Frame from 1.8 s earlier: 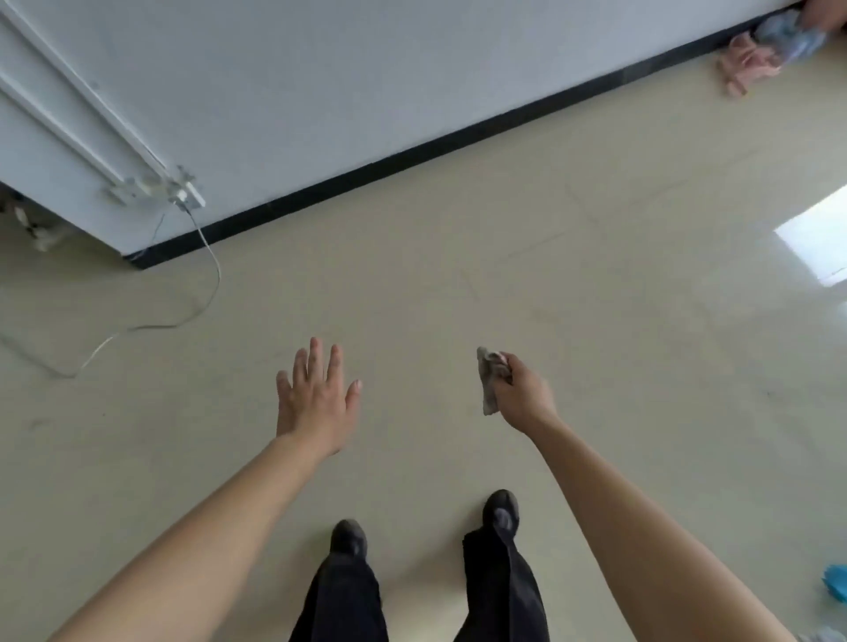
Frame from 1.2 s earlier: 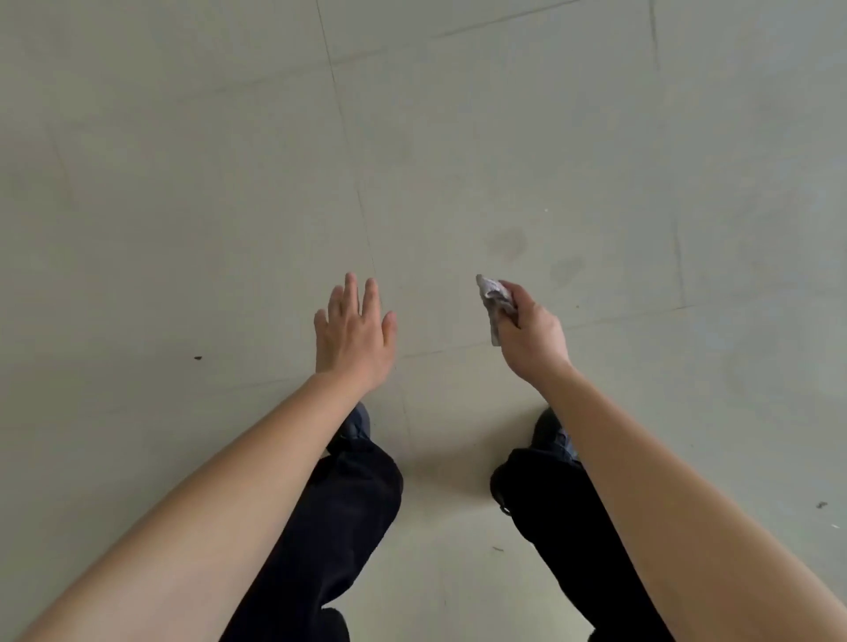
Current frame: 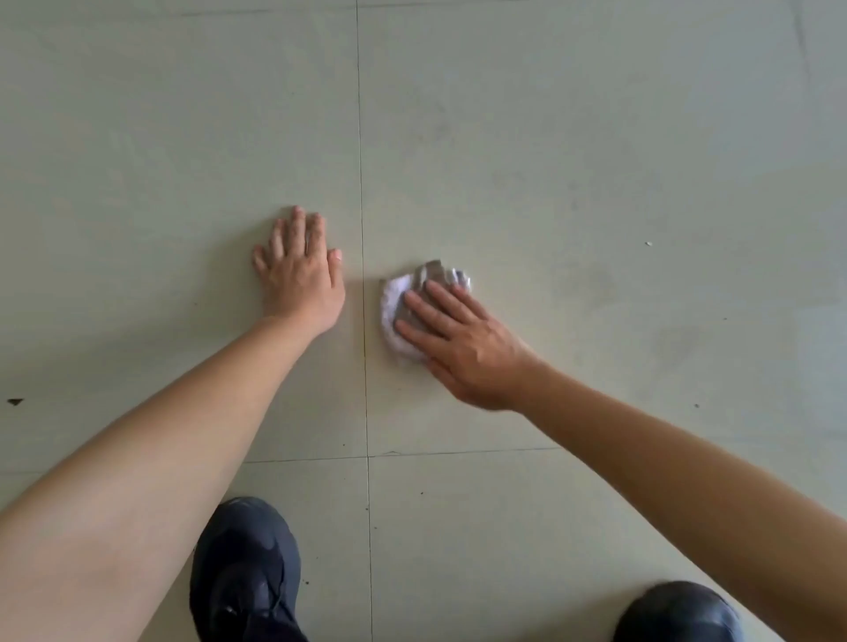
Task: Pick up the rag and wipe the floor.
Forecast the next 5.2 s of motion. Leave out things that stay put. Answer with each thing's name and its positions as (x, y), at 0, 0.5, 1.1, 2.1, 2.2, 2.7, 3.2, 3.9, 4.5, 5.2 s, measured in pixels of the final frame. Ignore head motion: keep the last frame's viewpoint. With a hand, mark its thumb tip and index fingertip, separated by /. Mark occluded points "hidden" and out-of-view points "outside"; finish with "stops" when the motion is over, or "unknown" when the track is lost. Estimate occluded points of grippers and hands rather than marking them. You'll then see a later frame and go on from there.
grey and white rag: (422, 307) (551, 273) (434, 239) (362, 55) (362, 45) (388, 79) (424, 186) (503, 46) outside (683, 83)
left hand: (332, 255)/(315, 222) (332, 255)/(313, 222) (312, 238)/(308, 207) (316, 181)/(314, 149) (316, 178)/(314, 146) (312, 175)/(310, 145) (312, 178)/(310, 146) (391, 137)/(380, 103) (388, 139)/(378, 107) (393, 136)/(385, 104)
right hand: (423, 356)/(402, 316) (527, 309)/(525, 271) (418, 280)/(408, 242) (342, 92)/(337, 60) (346, 78)/(340, 50) (379, 115)/(366, 91) (422, 227)/(407, 197) (493, 79)/(484, 53) (601, 17)/outside (645, 108)/(657, 80)

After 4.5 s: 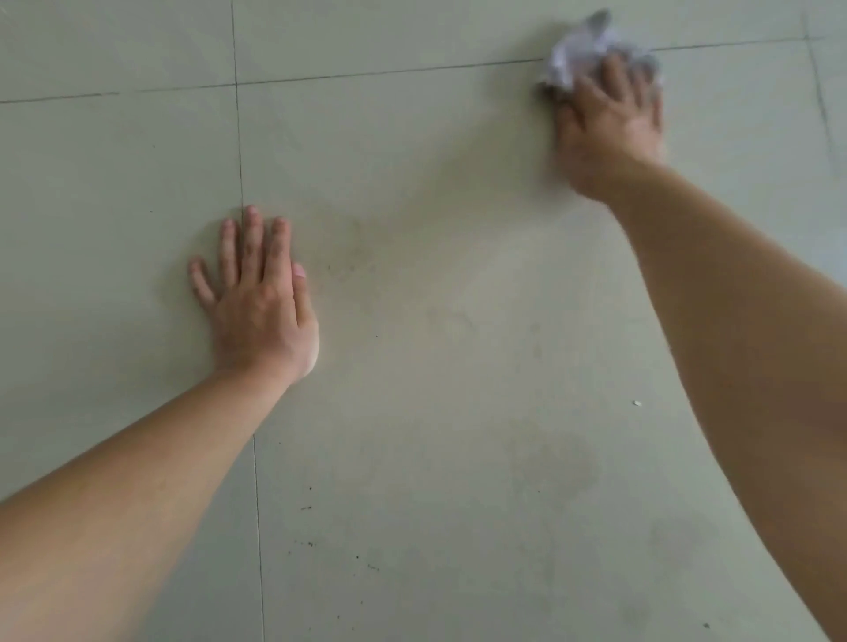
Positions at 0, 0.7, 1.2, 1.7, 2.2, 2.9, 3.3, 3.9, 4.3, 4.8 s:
grey and white rag: (598, 64) (674, 188) (563, 405) (358, 638) (644, 606) (723, 524) outside (783, 345) (592, 267) (809, 222)
left hand: (286, 269)/(272, 223) (293, 266)/(280, 221) (317, 344)/(316, 298) (308, 431)/(331, 376) (434, 441)/(449, 389) (451, 451)/(474, 399) (459, 416)/(465, 353) (440, 322)/(447, 271) (439, 321)/(455, 273) (518, 234)/(478, 178)
right hand: (563, 97)/(574, 55) (626, 220)/(639, 177) (553, 457)/(536, 405) outside (589, 641)/(611, 581) (661, 544)/(684, 489) outside (746, 386)/(748, 335) (560, 311)/(562, 258) (748, 237)/(783, 204)

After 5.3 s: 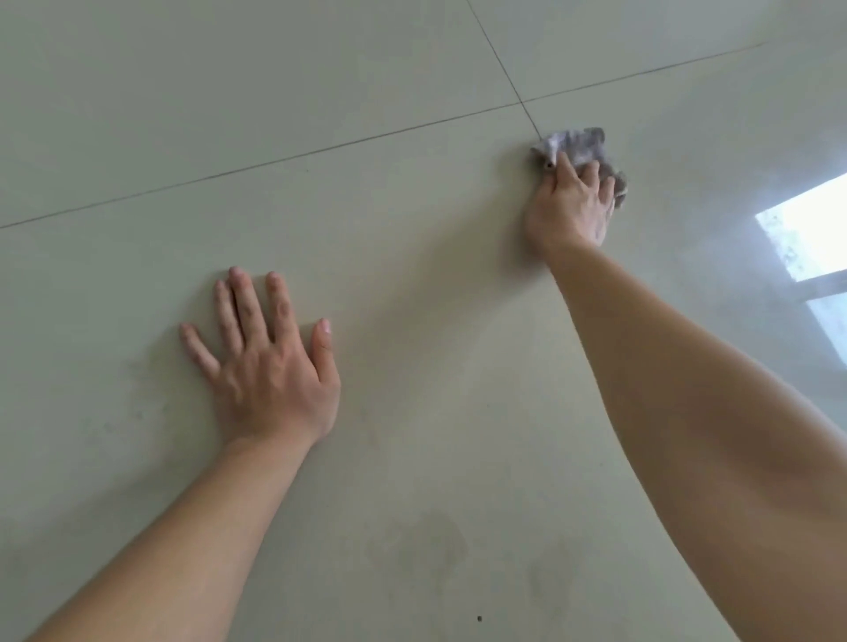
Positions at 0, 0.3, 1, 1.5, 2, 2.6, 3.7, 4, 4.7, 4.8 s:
grey and white rag: (580, 164) (309, 175) (532, 279) (707, 496) (794, 484) (811, 416) (826, 236) (665, 300) (630, 213) (657, 173)
left hand: (316, 323)/(262, 279) (314, 323)/(259, 282) (308, 320)/(253, 282) (643, 470)/(631, 410) (679, 504)/(674, 440) (732, 349)/(698, 295) (595, 226)/(559, 184) (594, 219)/(559, 179) (539, 164)/(508, 136) (529, 162)/(495, 130)
right hand: (550, 172)/(559, 151) (318, 224)/(294, 200) (532, 324)/(512, 282) (713, 568)/(684, 509) (790, 546)/(777, 480) (797, 466)/(770, 417) (787, 249)/(786, 233) (685, 345)/(649, 316) (646, 261)/(615, 234) (668, 214)/(644, 183)

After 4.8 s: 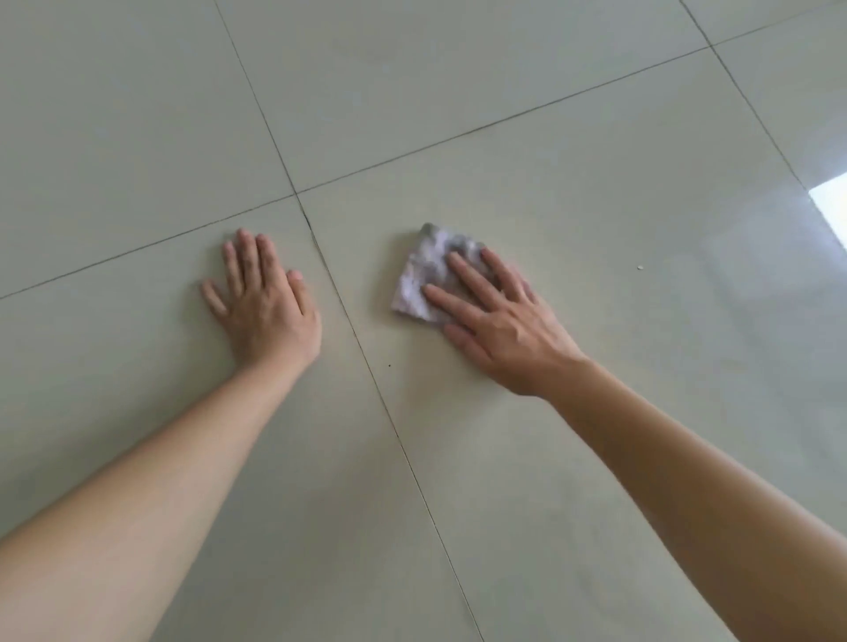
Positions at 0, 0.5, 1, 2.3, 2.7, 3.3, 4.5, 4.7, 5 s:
grey and white rag: (439, 274) (341, 220) (625, 263) (509, 149) (662, 210) (837, 364) (689, 447) outside (781, 406)
left hand: (285, 274)/(253, 238) (279, 281)/(251, 247) (283, 274)/(243, 251) (462, 227)/(441, 188) (463, 223)/(443, 181) (465, 235)/(443, 190) (636, 329)/(622, 275) stops
right hand: (449, 323)/(432, 283) (353, 266)/(329, 235) (599, 301)/(603, 265) (523, 194)/(495, 164) (643, 258)/(634, 220) (789, 382)/(813, 359) (691, 483)/(681, 436) outside (728, 438)/(742, 399)

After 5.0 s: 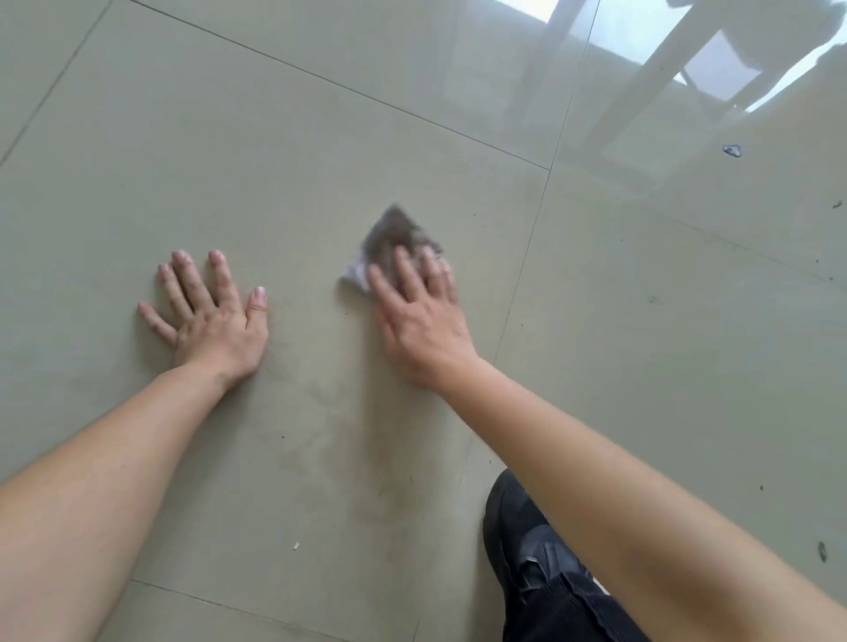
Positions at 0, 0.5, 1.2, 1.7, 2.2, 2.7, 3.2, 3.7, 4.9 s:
grey and white rag: (396, 253) (481, 149) (327, 100) (362, 63) (89, 70) (0, 96) (154, 191) (363, 325) (391, 382)
left hand: (258, 289)/(212, 255) (215, 284)/(198, 252) (150, 261)/(92, 238) (149, 258)/(87, 234) (140, 251)/(73, 227) (147, 257)/(85, 239) (139, 256)/(79, 230) (163, 273)/(116, 237) (308, 368)/(291, 288)
right hand: (382, 309)/(377, 268) (452, 174)/(468, 144) (311, 135)/(318, 103) (341, 86)/(361, 63) (111, 103)/(97, 78) (59, 124)/outside (203, 221)/(145, 208) (368, 389)/(342, 341) (417, 426)/(381, 394)

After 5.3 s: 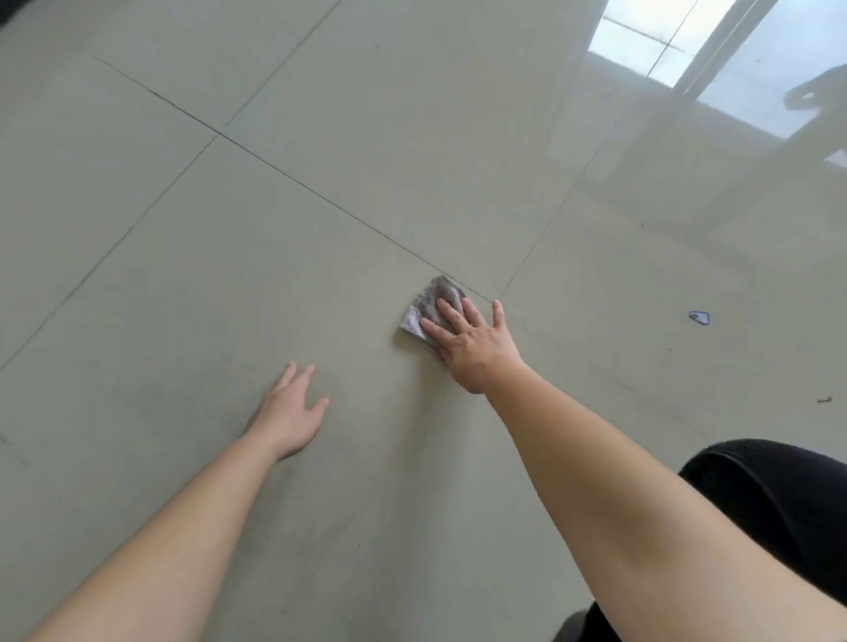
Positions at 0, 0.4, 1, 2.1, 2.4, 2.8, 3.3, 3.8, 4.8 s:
grey and white rag: (435, 312) (525, 238) (458, 244) (448, 106) (394, 195) (391, 152) (386, 79) (349, 57) (254, 147)
left hand: (323, 399)/(304, 367) (386, 219)/(362, 162) (373, 221)/(339, 198) (361, 229)/(326, 210) (347, 229)/(328, 206) (280, 211)/(255, 209) (293, 221)/(255, 215) (292, 221)/(254, 214) (285, 212)/(245, 214)
right hand: (440, 343)/(425, 311) (520, 268)/(511, 235) (483, 268)/(455, 253) (447, 138)/(440, 119) (423, 208)/(398, 202) (411, 181)/(389, 164) (383, 107)/(376, 90) (349, 73)/(342, 61) (289, 152)/(256, 153)

